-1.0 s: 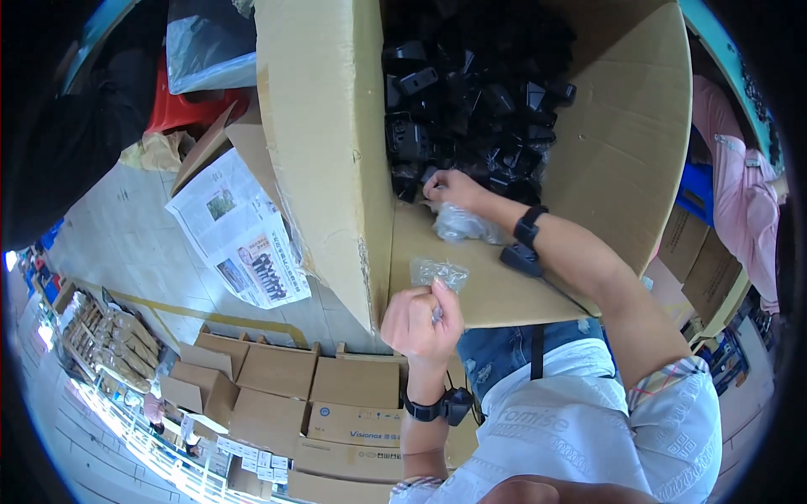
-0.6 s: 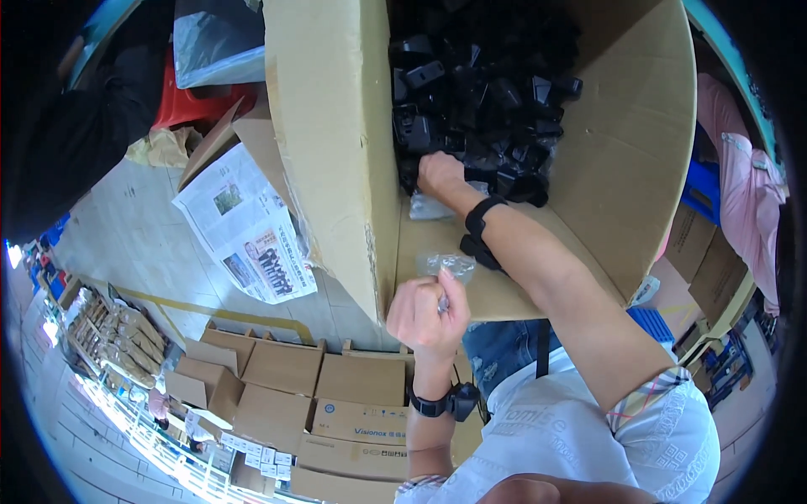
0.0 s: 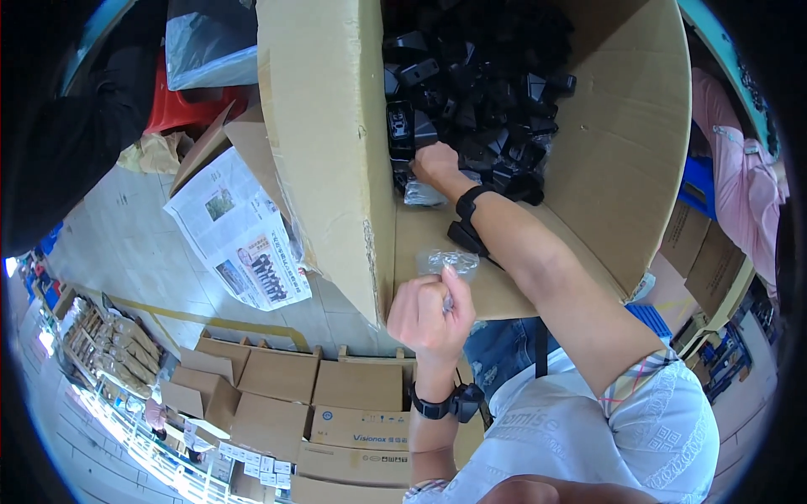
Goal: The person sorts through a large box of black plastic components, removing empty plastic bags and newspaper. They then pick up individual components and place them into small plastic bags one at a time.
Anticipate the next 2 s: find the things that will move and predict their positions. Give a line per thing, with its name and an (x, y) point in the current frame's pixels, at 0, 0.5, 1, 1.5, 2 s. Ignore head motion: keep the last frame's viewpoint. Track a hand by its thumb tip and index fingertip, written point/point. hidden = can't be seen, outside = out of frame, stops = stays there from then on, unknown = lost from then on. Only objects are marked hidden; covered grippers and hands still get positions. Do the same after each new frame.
bunch of crumpled clear plastic bags: (424, 192) (480, 199) (508, 201) (472, 193) (511, 209)
crinkled translucent plastic bag: hidden (435, 161) (479, 163) (464, 157) (481, 167)
right hand: (411, 162)/(422, 160) (456, 162)/(462, 161) (496, 175)/(487, 157) (460, 155)/(472, 138) (494, 169)/(503, 170)

